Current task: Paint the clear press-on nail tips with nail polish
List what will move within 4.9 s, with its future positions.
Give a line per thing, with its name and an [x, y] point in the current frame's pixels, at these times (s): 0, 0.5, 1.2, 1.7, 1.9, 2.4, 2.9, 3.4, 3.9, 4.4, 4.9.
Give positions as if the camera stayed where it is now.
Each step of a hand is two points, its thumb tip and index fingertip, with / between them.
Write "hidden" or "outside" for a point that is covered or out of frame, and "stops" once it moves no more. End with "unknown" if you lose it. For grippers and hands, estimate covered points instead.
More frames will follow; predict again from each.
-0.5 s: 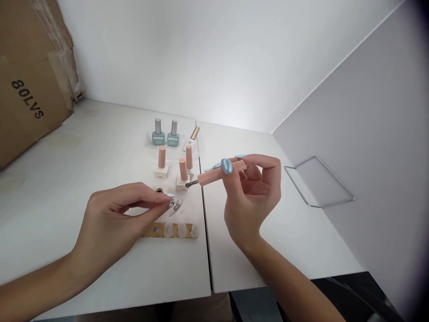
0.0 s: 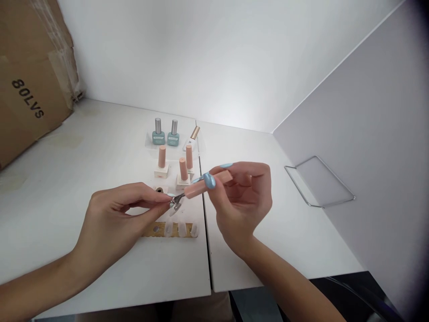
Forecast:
pink nail polish brush cap: [204, 185] [207, 191] [211, 179] [209, 176] [213, 171] [203, 180] [205, 180] [212, 170] [214, 172] [198, 186] [214, 177]
clear nail tip on small metal stand: [176, 206] [172, 200] [167, 198] [168, 198] [165, 199] [166, 196] [161, 196] [162, 197] [161, 196] [165, 199] [168, 204]
left hand: [167, 200]/[168, 204] [167, 199]/[167, 201] [172, 203]/[164, 202] [176, 203]/[166, 202] [172, 203]/[162, 202] [173, 203]/[164, 200] [173, 202]/[162, 202] [172, 200]/[162, 199] [172, 200]/[163, 197] [173, 206]/[164, 205] [176, 210]/[167, 206]
right hand: [207, 173]/[229, 178] [212, 179]/[230, 180] [218, 165]/[234, 171] [214, 163]/[229, 169] [218, 159]/[231, 165] [210, 165]/[220, 170] [216, 163]/[224, 168] [222, 156]/[228, 164] [223, 157]/[230, 165] [206, 169]/[220, 171] [221, 160]/[235, 167]

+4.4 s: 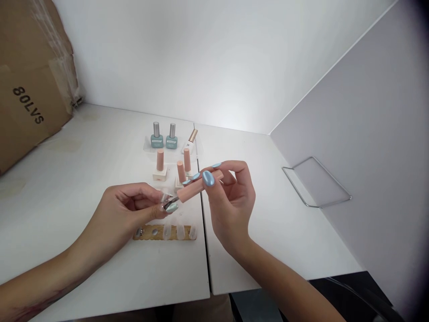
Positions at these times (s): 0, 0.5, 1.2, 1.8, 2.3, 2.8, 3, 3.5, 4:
pink nail polish brush cap: [197, 187] [212, 179] [205, 177] [198, 188] [196, 201] [207, 188] [197, 199] [207, 185] [204, 178]
clear nail tip on small metal stand: [166, 200] [168, 206] [171, 207] [172, 206] [176, 204] [175, 207] [177, 204] [173, 207] [173, 209]
left hand: [173, 208]/[165, 206] [176, 211]/[168, 207] [170, 205]/[171, 206] [167, 204]/[175, 202] [170, 202]/[180, 202] [169, 203]/[178, 203] [169, 201]/[180, 207] [169, 205]/[174, 204] [170, 208]/[172, 208]
right hand: [205, 170]/[218, 172] [218, 162]/[232, 168] [210, 164]/[230, 171] [201, 178]/[222, 179] [196, 195]/[216, 186] [209, 177]/[227, 176] [196, 192]/[212, 186] [211, 174]/[227, 176] [209, 167]/[224, 169]

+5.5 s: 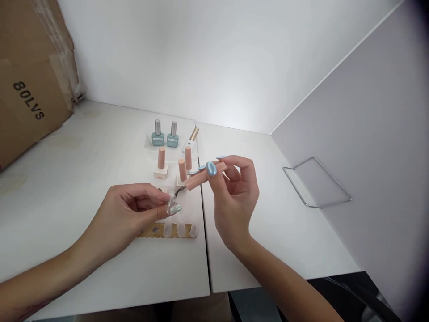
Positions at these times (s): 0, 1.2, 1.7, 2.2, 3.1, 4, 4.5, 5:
pink nail polish brush cap: [203, 176] [200, 184] [196, 197] [205, 177] [199, 193] [201, 194] [207, 172] [221, 170]
left hand: [179, 209]/[170, 208] [170, 202]/[178, 202] [171, 201]/[179, 204] [170, 206]/[176, 207] [173, 203]/[176, 207] [174, 209]/[170, 210] [179, 215]/[170, 211] [179, 203]/[181, 199]
right hand: [207, 165]/[221, 168] [202, 173]/[219, 172] [196, 188]/[214, 182] [207, 167]/[224, 169] [203, 183]/[219, 181] [205, 182]/[220, 181] [214, 159]/[225, 162] [231, 156]/[240, 159]

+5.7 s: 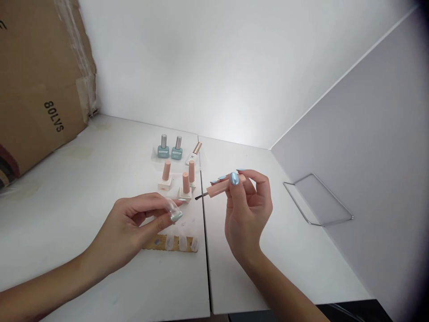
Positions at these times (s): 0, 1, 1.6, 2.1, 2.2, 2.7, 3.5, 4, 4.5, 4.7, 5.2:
pink nail polish brush cap: [222, 186] [221, 187] [219, 188] [213, 189] [210, 191] [182, 194] [170, 196] [164, 200] stops
clear nail tip on small metal stand: [174, 208] [176, 210] [178, 206] [166, 189] [160, 188] [131, 250] [149, 265] [155, 264] [159, 258] [160, 258] [158, 254]
left hand: [176, 213]/[178, 217] [179, 214]/[179, 214] [181, 213]/[182, 211] [162, 198]/[165, 189] [153, 197]/[153, 189] [114, 270]/[117, 267] [137, 278]/[143, 273] [149, 277]/[150, 269] [154, 270]/[154, 269] [152, 274]/[157, 267] [148, 263]/[120, 259]
right hand: [232, 173]/[239, 176] [230, 174]/[236, 178] [229, 174]/[234, 178] [222, 178]/[230, 182] [219, 181]/[229, 185] [184, 194]/[195, 198] [164, 204]/[168, 204] [178, 211]/[164, 196] [204, 216]/[194, 209] [210, 216]/[199, 213] [187, 278]/[191, 247]

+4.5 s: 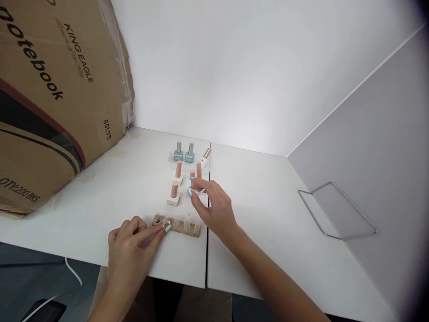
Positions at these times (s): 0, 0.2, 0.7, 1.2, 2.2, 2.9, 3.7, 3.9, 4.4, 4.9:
clear nail tip on small metal stand: [177, 224] [177, 224] [177, 224] [177, 224] [177, 224] [177, 224] [176, 224] [177, 223] [200, 199] [209, 188]
left hand: [162, 224]/[162, 229] [160, 226]/[164, 227] [158, 219]/[142, 216] [163, 214]/[152, 210] [163, 216]/[156, 182] [163, 216]/[153, 181] [163, 216]/[158, 185] [163, 217]/[157, 184] [148, 214]/[145, 193] [171, 194]/[172, 173]
right hand: [195, 190]/[188, 184] [199, 191]/[191, 187] [182, 234]/[186, 213] [185, 227]/[186, 216] [182, 228]/[186, 213] [181, 228]/[185, 213] [177, 224]/[173, 206] [178, 226]/[173, 205] [196, 198]/[207, 185] [207, 187]/[220, 177]

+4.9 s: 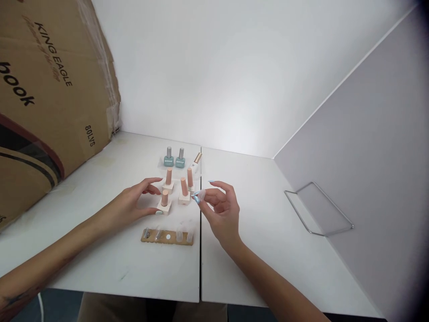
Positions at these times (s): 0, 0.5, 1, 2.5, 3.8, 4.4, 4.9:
pink nail polish brush cap: [165, 198] [161, 193] [152, 178] stops
square pale pink nail polish bottle: [164, 207] [160, 202] [154, 188] stops
clear nail tip on small metal stand: [200, 196] [199, 196] [196, 196] [184, 187] [183, 189] [172, 197] [169, 193]
left hand: [161, 206]/[161, 182] [161, 204]/[160, 199] [148, 191]/[140, 176] [169, 192]/[156, 199] [169, 192]/[172, 182] [172, 196]/[170, 196] [166, 191]/[167, 194]
right hand: [197, 198]/[210, 187] [197, 199]/[209, 187] [196, 198]/[206, 187] [183, 191]/[190, 181] [182, 193]/[189, 183] [170, 196]/[180, 188] [165, 202]/[169, 189]

